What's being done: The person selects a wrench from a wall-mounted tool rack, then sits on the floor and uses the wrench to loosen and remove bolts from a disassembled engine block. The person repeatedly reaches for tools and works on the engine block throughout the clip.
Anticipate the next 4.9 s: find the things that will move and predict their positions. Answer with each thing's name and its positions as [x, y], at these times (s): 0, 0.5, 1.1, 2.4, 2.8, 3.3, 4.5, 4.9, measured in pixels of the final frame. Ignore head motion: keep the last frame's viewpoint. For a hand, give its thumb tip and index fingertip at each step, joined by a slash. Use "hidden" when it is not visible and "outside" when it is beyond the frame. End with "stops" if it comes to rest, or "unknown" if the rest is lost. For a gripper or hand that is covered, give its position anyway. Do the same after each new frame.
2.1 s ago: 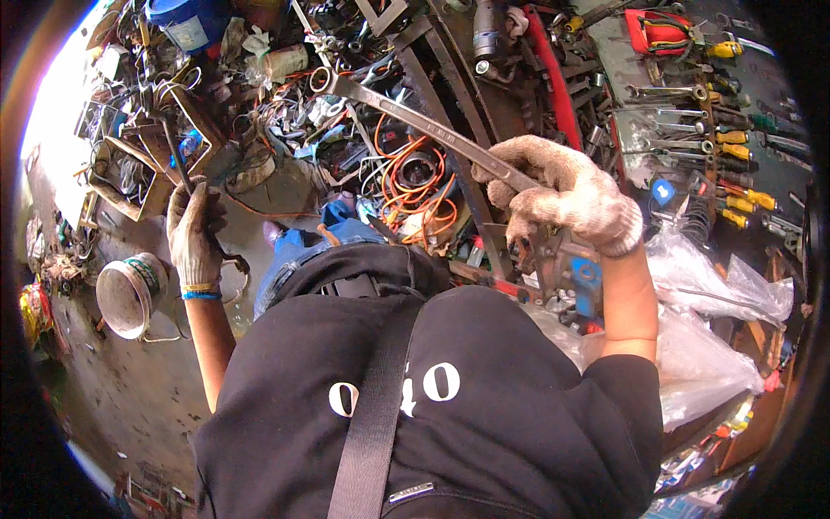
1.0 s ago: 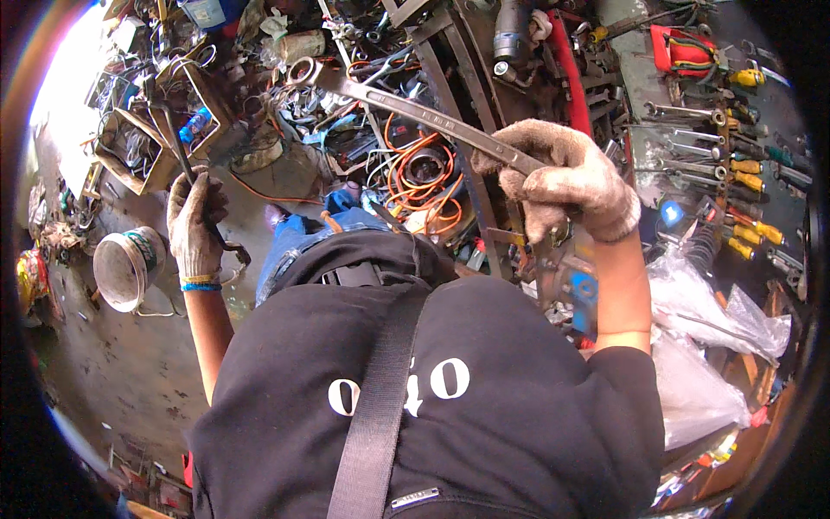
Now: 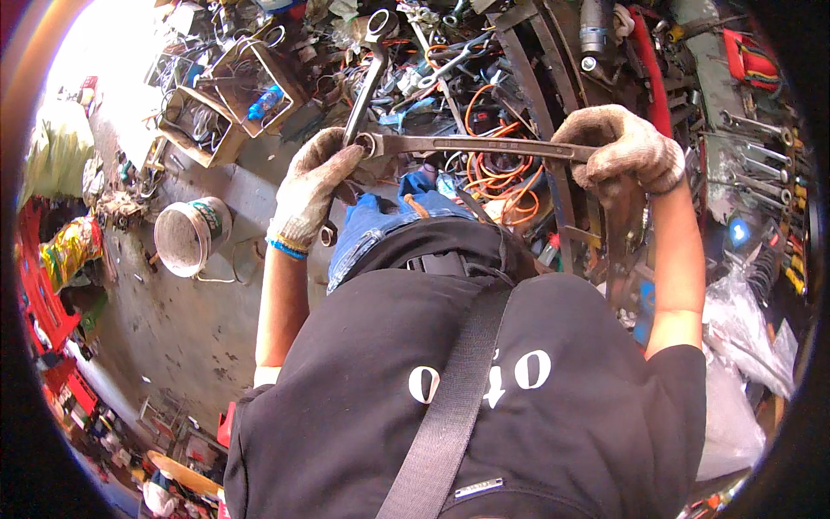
long double-ended ring wrench with stamped lettering: [482, 147] [396, 157] [270, 230] hidden hidden hidden hidden hidden
dark offset ring wrench: [354, 127] [298, 151] hidden hidden [242, 95] hidden hidden [343, 103]
left hand: [357, 148]/[361, 140] [315, 177]/[318, 171] [237, 234]/[238, 226] [240, 251]/[230, 232] [284, 137]/[287, 132] [377, 63]/[375, 63] [388, 83]/[385, 84] [352, 114]/[350, 114]
right hand: [590, 171]/[558, 150] [518, 159]/[486, 145] [366, 184]/[356, 175] unknown

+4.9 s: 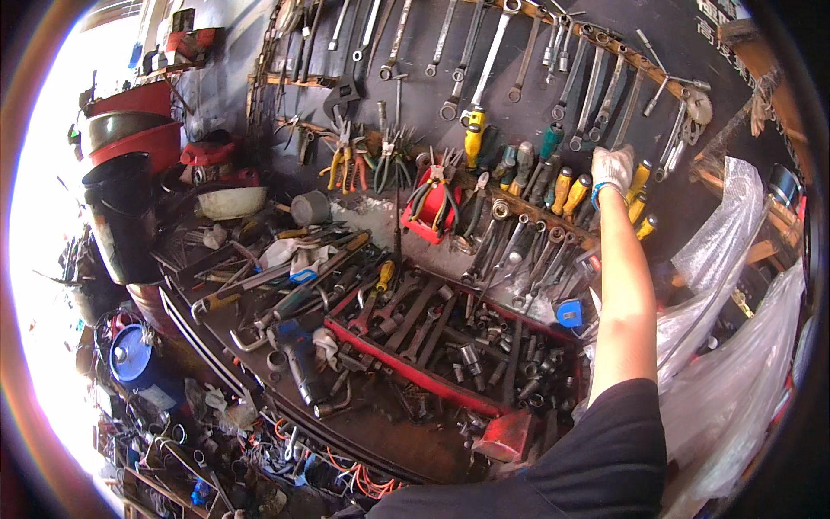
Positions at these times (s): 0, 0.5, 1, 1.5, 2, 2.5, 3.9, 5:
dark offset ring wrench: [226, 500] outside [178, 516] [181, 502] outside hidden [115, 480] hidden
left hand: [233, 505]/[235, 504] outside outside outside outside unknown
right hand: [599, 151]/[611, 153] [465, 212]/[488, 169] [192, 501]/[185, 480] [175, 510]/[177, 509] [159, 497]/[161, 501] unknown

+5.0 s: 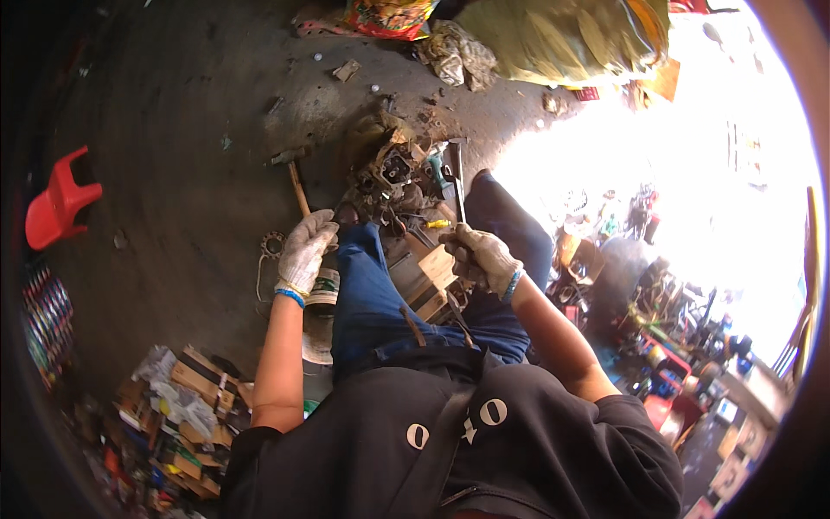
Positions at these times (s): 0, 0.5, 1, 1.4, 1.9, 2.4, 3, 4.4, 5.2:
dark offset ring wrench: [460, 214] [450, 180] [450, 174] [448, 147] [446, 160] [437, 177] [453, 146] [461, 147] [446, 161]
left hand: [331, 225]/[330, 212] [388, 192]/[368, 178] [405, 189]/[379, 151] [401, 182]/[374, 148] [401, 177]/[371, 146] [404, 172]/[368, 145] [403, 172]/[370, 145] [404, 176]/[399, 159] [440, 193]/[435, 178]
right hand: [462, 224]/[449, 242] [462, 193]/[465, 192] [457, 182]/[458, 173] [459, 156]/[457, 146] [455, 177]/[461, 166] [441, 202]/[451, 190] [464, 162]/[466, 145] [455, 152]/[446, 148] [460, 173]/[450, 159]

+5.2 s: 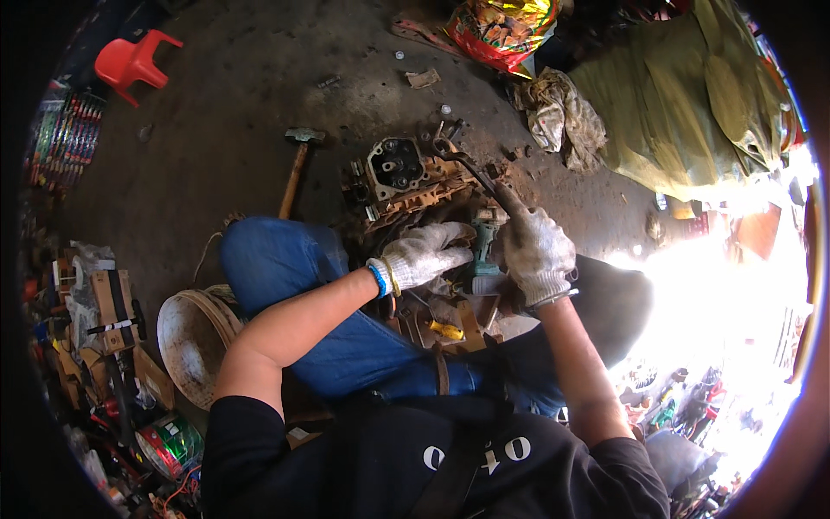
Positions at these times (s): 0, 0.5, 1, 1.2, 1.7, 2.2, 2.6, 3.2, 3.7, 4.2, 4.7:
dark offset ring wrench: [495, 192] [498, 172] [490, 191] [470, 207] [423, 236] [395, 222] [416, 231] [434, 221] [451, 221] [454, 216] [422, 223]
left hand: [465, 256]/[468, 232] [447, 169]/[443, 143] [444, 157]/[451, 143] [434, 153]/[448, 144] [427, 138]/[438, 132] [430, 141]/[437, 137] [433, 149]/[439, 141] [411, 150]/[429, 128] [410, 147]/[428, 131] [423, 142]/[435, 134] [430, 142]/[440, 136]
right hand: [513, 228]/[503, 190] [507, 209]/[504, 165] [497, 221]/[493, 178] [475, 235]/[475, 199] [419, 222]/[393, 229] [386, 212]/[360, 217] [407, 228]/[378, 239] [438, 239]/[424, 243] [452, 243]/[460, 235] [456, 232]/[462, 228] [423, 228]/[415, 229]

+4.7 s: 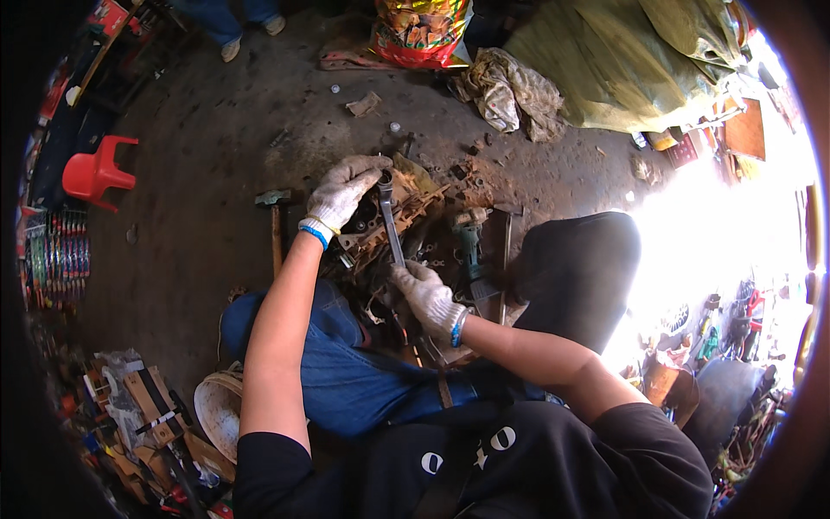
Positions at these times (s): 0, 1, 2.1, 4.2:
dark offset ring wrench: [397, 253] hidden hidden [446, 235]
left hand: [378, 174]/[387, 164] [412, 236]/[418, 205] [360, 247]/[363, 211] [366, 219]/[336, 176]
right hand: [397, 259]/[393, 260] [470, 167]/[465, 136] [484, 217]/[483, 206] [470, 257]/[452, 275]

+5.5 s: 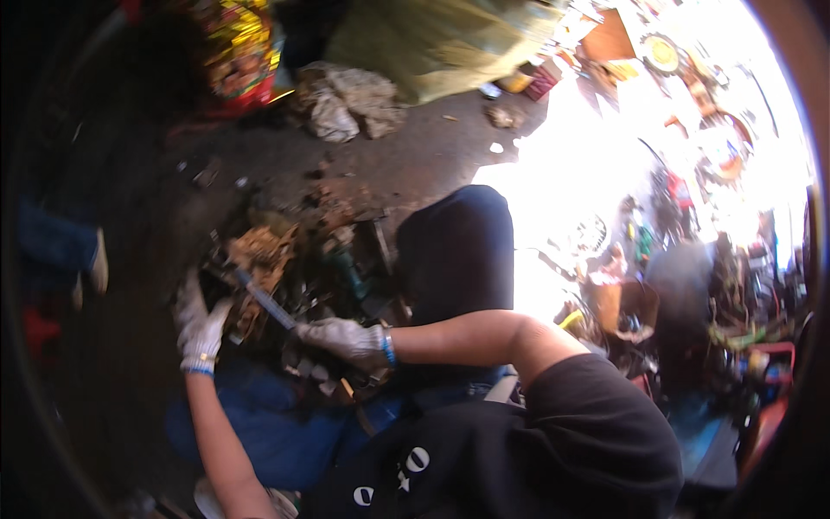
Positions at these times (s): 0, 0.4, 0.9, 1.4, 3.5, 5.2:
left hand: [226, 305]/[190, 268] [210, 302]/[180, 272] [208, 298]/[180, 265] [207, 301]/[177, 274] [216, 299]/[183, 272] [225, 301]/[188, 272]
right hand: [295, 328]/[290, 360] [289, 325]/[292, 357] [286, 326]/[288, 356] [287, 328]/[289, 355] [290, 325]/[289, 342] [289, 342]/[283, 342]

